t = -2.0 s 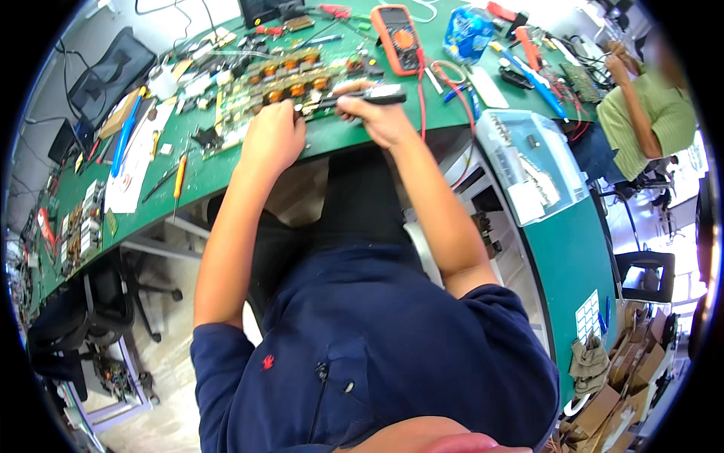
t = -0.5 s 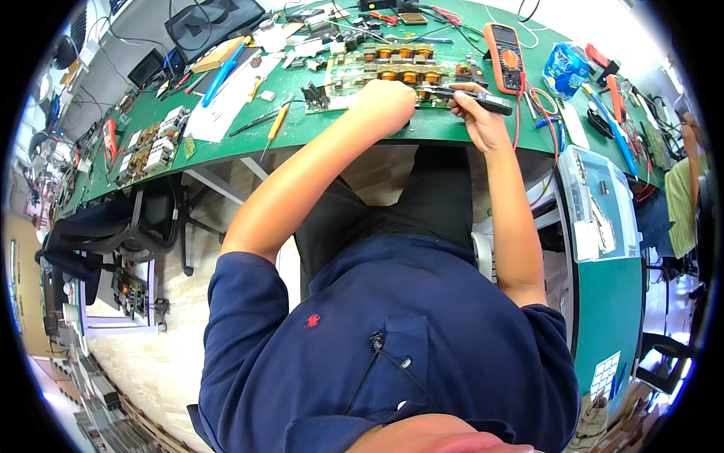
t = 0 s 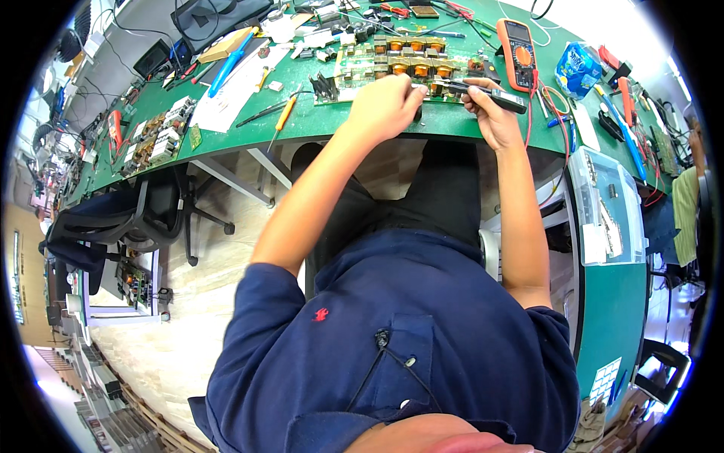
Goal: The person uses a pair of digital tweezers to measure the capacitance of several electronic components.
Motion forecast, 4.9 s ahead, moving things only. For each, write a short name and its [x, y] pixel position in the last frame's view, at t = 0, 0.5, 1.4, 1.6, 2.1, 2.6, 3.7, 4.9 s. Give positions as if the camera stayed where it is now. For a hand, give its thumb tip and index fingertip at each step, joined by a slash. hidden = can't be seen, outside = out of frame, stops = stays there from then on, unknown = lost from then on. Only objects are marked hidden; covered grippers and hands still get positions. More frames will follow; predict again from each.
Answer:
black digital tweezers: [489, 94] [481, 100] [472, 101] [471, 99] [473, 99] [473, 98] [471, 97] hidden
black cylindrical capacitor: [417, 87] [416, 106] stops
left hand: [419, 96]/[403, 95] [418, 116]/[408, 105] stops
right hand: [471, 89]/[466, 81] [462, 100]/[455, 90] [454, 105]/[448, 94] stops

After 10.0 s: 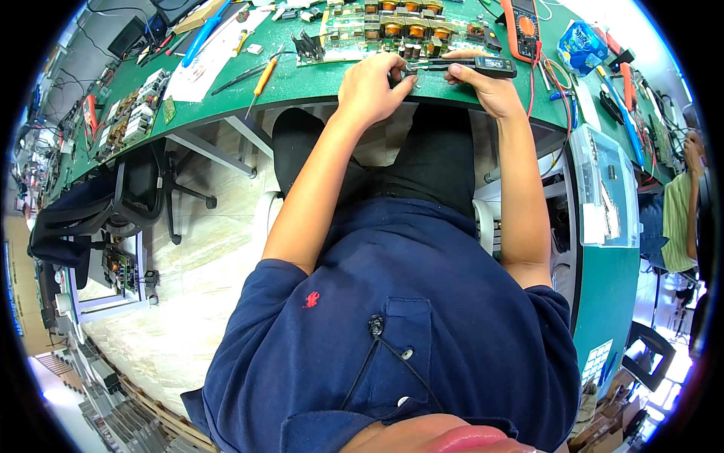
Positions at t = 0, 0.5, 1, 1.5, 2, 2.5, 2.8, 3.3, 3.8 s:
black digital tweezers: [472, 64] [472, 65] [472, 64] [472, 64] [473, 64] [472, 64] [473, 65] [487, 64] [486, 63]

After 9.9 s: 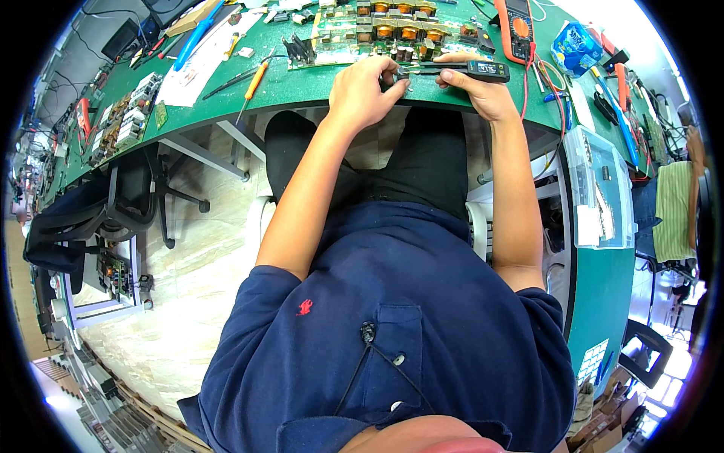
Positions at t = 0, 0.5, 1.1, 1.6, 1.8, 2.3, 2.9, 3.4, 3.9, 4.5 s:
black digital tweezers: [464, 68] [464, 68] [471, 66] [465, 53] [468, 57] [477, 61] [480, 63] [480, 61] [484, 64] [475, 61]
black cylindrical capacitor: [400, 75] [401, 75] [392, 74] [590, 180] [597, 170] [601, 163] stops
black cylindrical capacitor: hidden hidden hidden hidden hidden hidden [284, 16] [382, 66] [402, 83] [390, 83]
left hand: [404, 83]/[391, 74] [404, 83]/[391, 73] [402, 85]/[389, 75] [599, 190]/[611, 179] [605, 187]/[622, 170] [302, 43]/[293, 30] [280, 25]/[282, 17] [386, 72]/[384, 55] [403, 77]/[405, 70] [402, 76]/[393, 73]
right hand: [445, 73]/[438, 61] [443, 72]/[438, 60] [452, 63]/[444, 55] [441, 52]/[437, 45] [445, 54]/[443, 49] [462, 56]/[454, 46] [465, 58]/[456, 47] [463, 56]/[453, 46] [465, 62]/[457, 46] [453, 62]/[450, 44]

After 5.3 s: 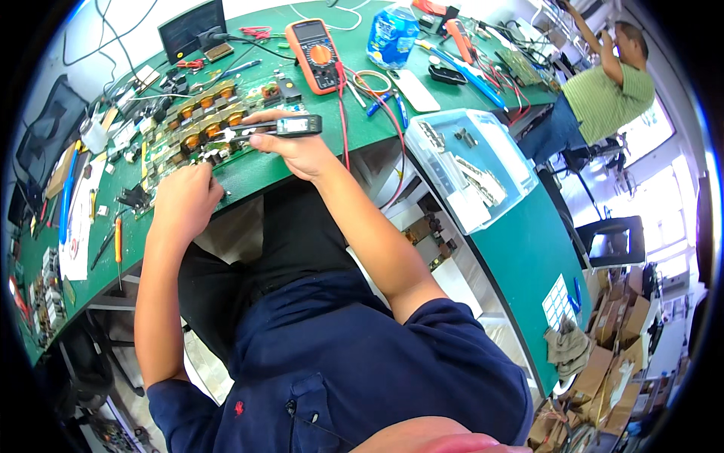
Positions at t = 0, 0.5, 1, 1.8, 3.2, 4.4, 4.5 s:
black digital tweezers: [274, 128] [287, 121] [281, 132] [260, 163] [259, 165] [265, 169] [265, 169]
black cylindrical capacitor: [212, 176] [212, 163] [218, 187] [223, 195] [221, 206] [218, 209] hidden
left hand: [211, 184]/[202, 186] [223, 179]/[210, 186] [225, 196]/[211, 185] [219, 208]/[215, 188] [222, 218]/[218, 192] [223, 220]/[219, 195] unknown
right hand: [250, 142]/[245, 121] [266, 131]/[259, 113] [269, 140]/[259, 127] [256, 184]/[250, 156] [246, 192]/[237, 166] [249, 198]/[238, 170] [249, 197]/[237, 169]

